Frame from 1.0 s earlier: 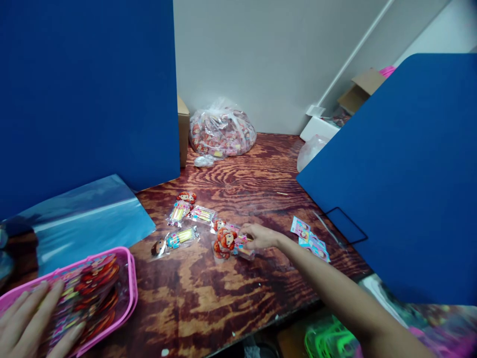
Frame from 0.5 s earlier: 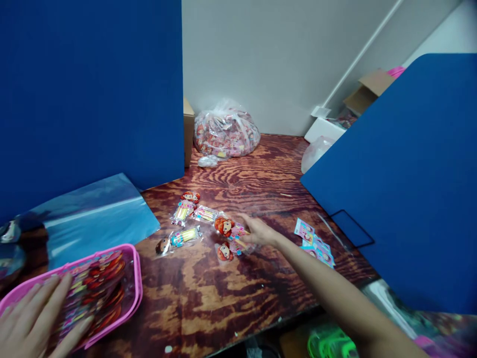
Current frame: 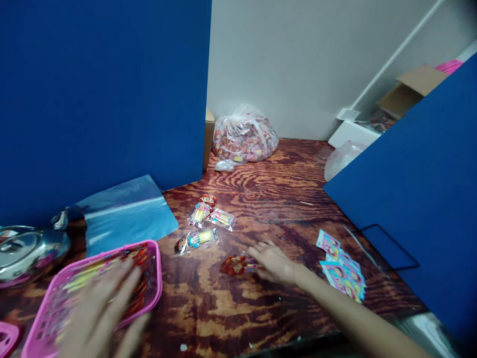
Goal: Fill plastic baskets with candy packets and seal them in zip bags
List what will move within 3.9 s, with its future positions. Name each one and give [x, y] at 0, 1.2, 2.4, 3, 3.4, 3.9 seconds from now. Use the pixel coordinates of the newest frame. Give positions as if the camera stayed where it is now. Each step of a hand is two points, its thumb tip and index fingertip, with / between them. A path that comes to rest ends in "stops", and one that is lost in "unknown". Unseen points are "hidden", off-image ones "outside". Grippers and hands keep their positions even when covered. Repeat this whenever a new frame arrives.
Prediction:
stack of cartoon candy packets: [240, 266] [219, 287] [218, 287] [222, 291] [219, 296] [211, 287]
candy packet with brown-haired girl: [197, 241] [192, 240] [224, 212] [191, 203] [195, 259] hidden
candy packet with red-haired girl: [202, 210] [202, 210] [202, 210] [193, 214] hidden hidden
candy packet with pastel sticks: [221, 218] [221, 218] [217, 199] hidden hidden hidden
left hand: [142, 309]/[142, 277] [208, 296]/[213, 289] [208, 295]/[214, 287] [209, 296]/[215, 285] [208, 305]/[212, 299] [211, 301]/[210, 294]
right hand: [258, 269]/[247, 256] [200, 246]/[195, 230] [219, 209]/[221, 209] [189, 208]/[193, 199] [208, 260]/[203, 247] [210, 274]/[206, 271]

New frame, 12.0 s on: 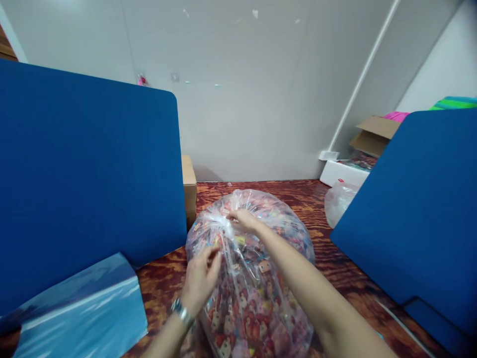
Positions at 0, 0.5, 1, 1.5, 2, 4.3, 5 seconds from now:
large clear bag of candy packets: [250, 273] [250, 269] [251, 268] [252, 269] [253, 267] [252, 291] [259, 252]
left hand: [219, 258]/[223, 252] [231, 229]/[227, 227] [229, 233]/[224, 231] [226, 234]/[225, 229] [222, 226]/[218, 228] outside [244, 332]/[244, 309]
right hand: [234, 222]/[227, 221] [236, 227]/[227, 222] [233, 224]/[228, 224] [233, 224]/[230, 222] [234, 213]/[235, 205] outside [276, 301]/[257, 302]

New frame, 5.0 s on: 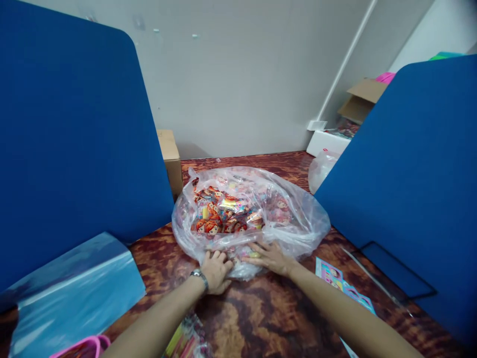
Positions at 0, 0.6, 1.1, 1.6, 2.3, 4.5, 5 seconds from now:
stack of cartoon candy packets: [185, 340] [185, 340] [185, 340] [185, 340] [185, 340] [185, 340] outside
large clear bag of candy packets: [246, 219] [245, 227] [243, 233] [243, 234] [244, 234] [231, 221] [231, 221]
handful of cartoon candy packets: hidden hidden hidden [224, 233] [223, 245] [230, 324] [230, 312]
left hand: [232, 282]/[232, 266] [233, 281]/[231, 252] [223, 320]/[225, 301] [240, 313]/[241, 278] [240, 349]/[249, 306] [175, 309]/[184, 282] outside/[163, 325]
right hand: [260, 257]/[244, 259] [233, 232]/[228, 226] [231, 234]/[209, 215] [227, 250]/[218, 232] [229, 248]/[220, 244] [266, 282]/[271, 256] [219, 294]/[216, 287]

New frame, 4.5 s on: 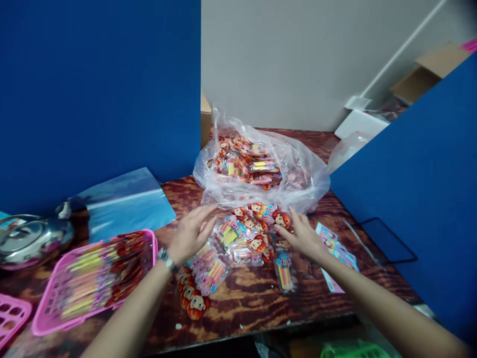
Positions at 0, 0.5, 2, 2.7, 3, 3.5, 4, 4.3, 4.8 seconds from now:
stack of cartoon candy packets: [201, 280] [206, 271] [207, 284] [205, 279] [206, 278] [204, 277] [203, 282] [200, 284] [190, 272]
left hand: [214, 219]/[217, 207] [209, 275]/[193, 237] [209, 265]/[199, 254] [202, 275]/[196, 259] [203, 294]/[197, 266] [185, 285]/[187, 258] [182, 285]/[182, 257] [189, 287]/[189, 261] [198, 292]/[181, 249]
right hand: [277, 224]/[284, 208] [238, 225]/[235, 222] [214, 278]/[226, 271] [205, 269]/[210, 246] [204, 279]/[202, 255] [214, 295]/[198, 257] [211, 297]/[195, 257] [217, 292]/[199, 263] [186, 276]/[197, 242]

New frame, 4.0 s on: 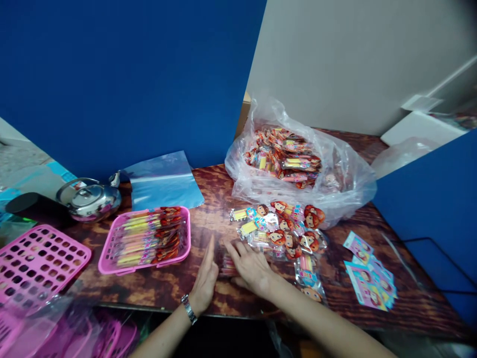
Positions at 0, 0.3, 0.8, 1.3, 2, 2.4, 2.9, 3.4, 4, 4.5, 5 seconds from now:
stack of cartoon candy packets: [232, 264] [230, 264] [233, 248] [193, 241] [140, 240] [143, 235] [131, 237] [136, 219] [142, 238] [140, 240] [135, 225]
left hand: [215, 261]/[212, 237] [221, 265]/[218, 242] [235, 269]/[217, 229] [205, 255]/[187, 228] [123, 260]/[142, 228] [124, 250]/[149, 224] [125, 249]/[150, 223] [130, 230]/[150, 211] [136, 251]/[160, 223] [144, 251]/[152, 214] [160, 258]/[165, 226]
right hand: [236, 279]/[223, 240] [242, 277]/[226, 246] [229, 252]/[234, 225] [195, 251]/[196, 221] [175, 237]/[174, 200] [170, 234]/[160, 205] [156, 237]/[148, 204] [174, 203]/[170, 182] [151, 252]/[141, 226] [156, 248]/[148, 227] unknown

